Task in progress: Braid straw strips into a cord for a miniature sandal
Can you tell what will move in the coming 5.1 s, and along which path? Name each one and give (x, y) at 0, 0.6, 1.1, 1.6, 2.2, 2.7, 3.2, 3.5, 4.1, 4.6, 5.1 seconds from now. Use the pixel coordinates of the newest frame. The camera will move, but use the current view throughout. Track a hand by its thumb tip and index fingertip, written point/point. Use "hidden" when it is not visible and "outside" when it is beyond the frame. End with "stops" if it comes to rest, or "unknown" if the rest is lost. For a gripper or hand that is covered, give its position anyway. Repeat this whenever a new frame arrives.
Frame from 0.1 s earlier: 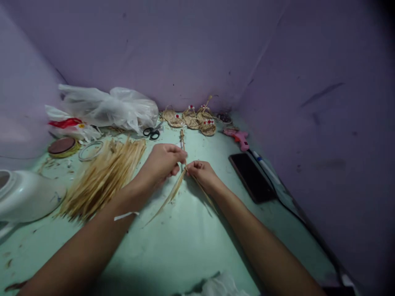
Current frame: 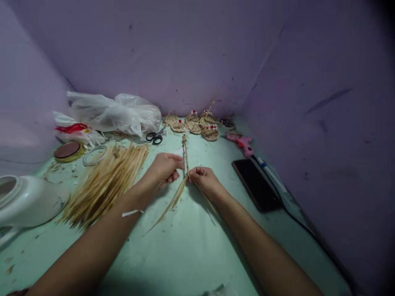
left hand: (184, 165)/(185, 161) (184, 179)/(183, 181) (186, 179)/(185, 181) (187, 178)/(185, 181) (181, 179)/(179, 183) (191, 188)/(190, 190) (183, 181)/(183, 183) (184, 182)/(182, 183) (185, 182)/(184, 184) (184, 181)/(182, 184) (139, 157)/(141, 161)

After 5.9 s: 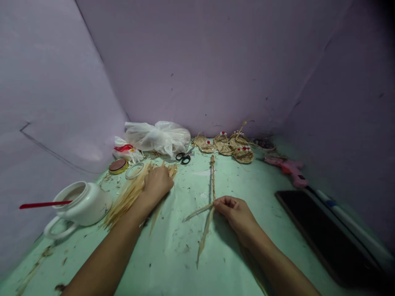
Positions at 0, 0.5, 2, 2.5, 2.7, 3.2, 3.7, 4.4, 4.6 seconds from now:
long straw strip: hidden hidden (177, 228) (179, 232) (184, 235) (182, 238) (183, 242) (181, 231) (181, 230)
left hand: (167, 178)/(166, 179) (161, 175)/(161, 177) (204, 211)/(203, 213) (205, 212)/(207, 215) (202, 218)/(203, 214) (196, 216)/(196, 220) (204, 227)/(204, 230) (211, 207)/(207, 216) (209, 208)/(208, 212)

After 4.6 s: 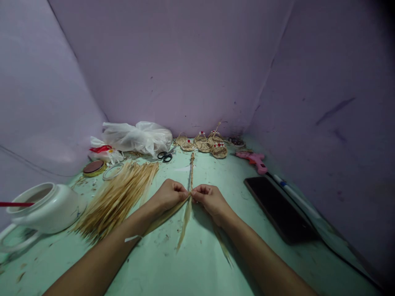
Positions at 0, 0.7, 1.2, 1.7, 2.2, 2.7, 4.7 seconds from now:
long straw strip: (160, 221) (178, 250) (198, 245) (237, 247) (238, 250) (239, 255) (231, 259)
left hand: (188, 197)/(187, 202) (188, 200)/(185, 201) (191, 199)/(190, 200) (192, 197)/(190, 199) (193, 199)/(189, 198) (194, 199)/(193, 201) (195, 200)/(195, 204)
right hand: (191, 192)/(192, 196) (193, 195)/(193, 197) (193, 194)/(193, 196) (195, 194)/(194, 198) (198, 203)/(195, 206) (203, 182)/(201, 187) (192, 196)/(192, 198)

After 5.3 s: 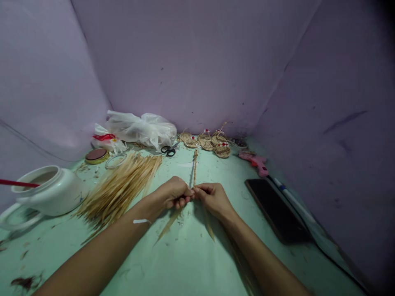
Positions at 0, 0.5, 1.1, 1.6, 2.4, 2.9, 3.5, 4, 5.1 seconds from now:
long straw strip: (238, 259) (228, 226) (199, 236) (172, 245) (152, 285) (171, 249) (167, 251) (168, 250) (170, 243)
left hand: (193, 195)/(194, 197) (192, 198)/(193, 201) (192, 198)/(194, 200) (193, 197)/(192, 199) (196, 213)/(198, 210) (188, 185)/(189, 188) (190, 201)/(189, 204) stops
right hand: (194, 189)/(190, 195) (200, 195)/(201, 203) (192, 213)/(191, 206) (194, 196)/(196, 201) (195, 197)/(195, 197) (195, 196)/(197, 199) (202, 200)/(199, 203) (196, 211)/(191, 207) (194, 200)/(197, 205)

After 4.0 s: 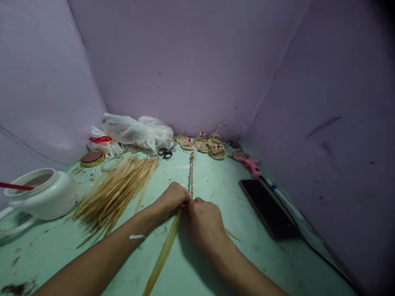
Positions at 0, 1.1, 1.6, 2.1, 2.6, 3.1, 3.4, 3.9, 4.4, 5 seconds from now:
long straw strip: (165, 251) (167, 244) (150, 246) (185, 255) (205, 248) (210, 252) (221, 260) (219, 253) (216, 247) (201, 243)
left hand: (187, 203)/(189, 205) (186, 203)/(187, 205) (183, 201)/(182, 203) (194, 213)/(195, 215) (189, 199)/(188, 203) (186, 202)/(189, 204) (187, 203)/(189, 205) (187, 203)/(190, 206) (188, 199)/(186, 200) (180, 204)/(181, 209)
right hand: (192, 212)/(188, 208) (191, 201)/(193, 205) (191, 202)/(193, 203) (192, 201)/(193, 201) (192, 197)/(194, 201) (196, 200)/(192, 202) (198, 203)/(197, 206) (193, 213)/(190, 207) (195, 187)/(193, 191) (188, 202)/(190, 206)

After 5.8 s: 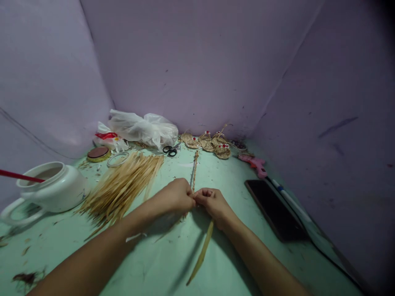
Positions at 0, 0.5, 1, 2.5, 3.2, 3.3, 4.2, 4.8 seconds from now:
long straw strip: (207, 241) (207, 239) (214, 254) (185, 244) (181, 254) (183, 250) (157, 252) (166, 250)
left hand: (190, 205)/(188, 210) (188, 185)/(189, 191) (190, 201)/(191, 204) (185, 203)/(184, 209) (197, 212)/(195, 215) (197, 203)/(193, 209) (190, 205)/(192, 209) (191, 205)/(191, 207)
right hand: (194, 198)/(193, 202) (193, 194)/(197, 201) (198, 200)/(193, 203) (193, 199)/(193, 202) (194, 199)/(195, 202) (193, 198)/(196, 202) (200, 203)/(198, 207) (195, 206)/(197, 213)

